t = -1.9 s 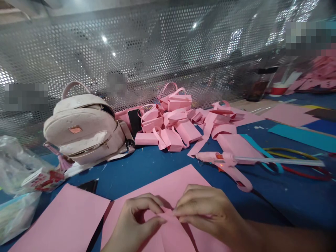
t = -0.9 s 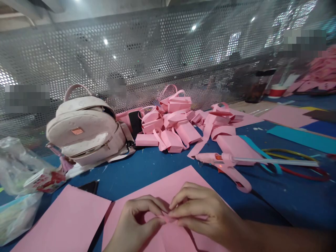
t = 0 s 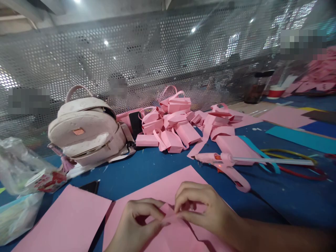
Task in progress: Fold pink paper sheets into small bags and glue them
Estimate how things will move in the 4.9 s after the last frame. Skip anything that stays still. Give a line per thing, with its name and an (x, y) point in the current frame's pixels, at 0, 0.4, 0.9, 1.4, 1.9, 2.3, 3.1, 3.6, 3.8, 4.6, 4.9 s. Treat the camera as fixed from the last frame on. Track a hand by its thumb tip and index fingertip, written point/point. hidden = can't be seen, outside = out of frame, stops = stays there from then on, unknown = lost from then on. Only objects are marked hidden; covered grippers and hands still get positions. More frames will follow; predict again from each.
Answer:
folded pink paper bag: (175, 235) (175, 236) (174, 235) (173, 235) (174, 237) (175, 239) (177, 242) (174, 237) (175, 238) (178, 246) (177, 246)
left hand: (172, 219)/(171, 227) (172, 219)/(171, 228) (171, 218)/(171, 226) (172, 216)/(164, 222) (173, 218)/(165, 228) (171, 214)/(167, 221) (172, 216)/(165, 214) (171, 213)/(166, 226) (172, 218)/(168, 228) (174, 220)/(171, 232) (172, 220)/(169, 229)
right hand: (175, 215)/(175, 215) (174, 215)/(171, 215) (173, 225)/(167, 217) (173, 230)/(170, 216) (167, 222)/(171, 218) (170, 214)/(171, 216) (172, 215)/(171, 215) (174, 210)/(175, 212) (174, 213)/(173, 212) (174, 214)/(177, 219) (174, 211)/(183, 223)

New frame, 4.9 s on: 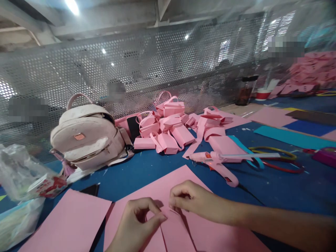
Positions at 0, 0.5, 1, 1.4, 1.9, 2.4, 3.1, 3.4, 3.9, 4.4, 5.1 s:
folded pink paper bag: (171, 235) (170, 227) (170, 237) (175, 243) (174, 237) (172, 235) (163, 216) (165, 218) (172, 226) (176, 226) (178, 228)
left hand: (167, 213)/(164, 221) (163, 210)/(159, 206) (167, 206)/(167, 213) (165, 209)/(171, 217) (165, 205)/(169, 212) (167, 204)/(168, 208) (149, 188)/(152, 198) (146, 191)/(136, 213) (162, 201)/(146, 220) (169, 209)/(158, 226) (174, 213)/(154, 228)
right hand: (169, 204)/(177, 215) (172, 210)/(175, 211) (172, 215)/(175, 214) (173, 215)/(181, 214) (176, 208)/(176, 210) (171, 208)/(184, 213) (172, 189)/(188, 195) (170, 197)/(193, 199) (175, 207)/(171, 208) (169, 201)/(167, 208) (171, 198)/(166, 199)

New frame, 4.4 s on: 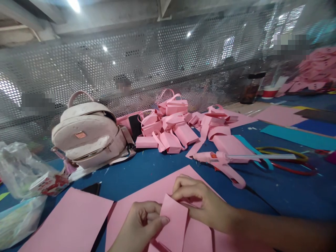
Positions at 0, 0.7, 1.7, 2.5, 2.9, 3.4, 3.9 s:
folded pink paper bag: (181, 230) (184, 232) (181, 233) (180, 233) (181, 233) (181, 238) (174, 236)
left hand: (175, 212)/(162, 229) (179, 217)/(158, 231) (177, 214)/(158, 230) (172, 208)/(160, 228) (172, 209)/(163, 230) (173, 204)/(162, 227) (164, 199)/(160, 192)
right hand: (173, 203)/(171, 210) (175, 199)/(170, 201) (177, 202)/(173, 211) (170, 203)/(175, 208) (173, 203)/(171, 201) (170, 204)/(176, 208) (174, 203)/(178, 202)

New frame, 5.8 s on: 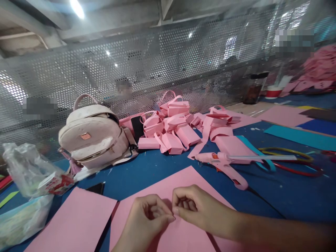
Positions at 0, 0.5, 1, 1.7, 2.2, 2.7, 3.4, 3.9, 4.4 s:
folded pink paper bag: (182, 236) (184, 236) (183, 237) (173, 222) (169, 238) (171, 246) (169, 241) (167, 227) (170, 235)
pink hot glue gun: (219, 161) (219, 161) (219, 161) (219, 161) (219, 161) (219, 161) (219, 163) (198, 170) (207, 187)
left hand: (172, 218)/(168, 218) (174, 219)/(169, 219) (175, 216)/(169, 218) (163, 198)/(162, 193) (161, 199)/(165, 204) (161, 206)/(171, 200) (160, 203)/(165, 206) (160, 203)/(160, 208) (164, 205)/(163, 214)
right hand: (176, 210)/(179, 214) (179, 214)/(182, 216) (177, 208)/(184, 209) (173, 193)/(184, 199) (182, 207)/(194, 215) (257, 180)/(246, 172) (225, 176)/(216, 162) (200, 180)/(203, 186) (218, 206)/(203, 190)

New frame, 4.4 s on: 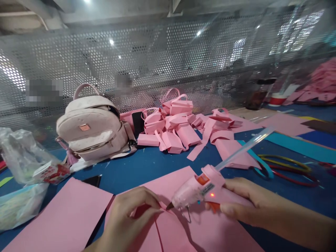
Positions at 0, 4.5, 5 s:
folded pink paper bag: (167, 235) (164, 244) (165, 244)
left hand: (163, 204)/(162, 213) (155, 203)/(157, 211) (154, 203)/(156, 211)

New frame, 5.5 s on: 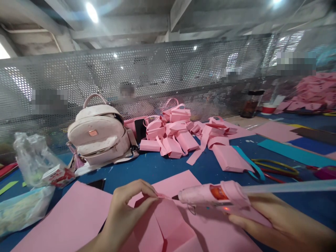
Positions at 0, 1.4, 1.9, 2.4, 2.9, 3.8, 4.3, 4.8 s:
folded pink paper bag: (166, 228) (165, 226) (166, 227) (171, 232) (154, 220) (158, 210) (158, 207) (158, 210)
pink hot glue gun: (223, 198) (219, 162) (216, 167) stops
left hand: (156, 193)/(157, 201) (154, 192)/(154, 198) (156, 194)/(155, 200) (159, 195)/(152, 192) (156, 195)/(157, 199) (154, 203)/(164, 202) (156, 208)/(164, 202) (155, 209)/(166, 203)
right hand: (223, 209)/(211, 205) (214, 169)/(219, 178) (224, 180)/(219, 173) (197, 200)/(207, 211) (182, 205)/(185, 209) (183, 214)/(186, 222) unknown

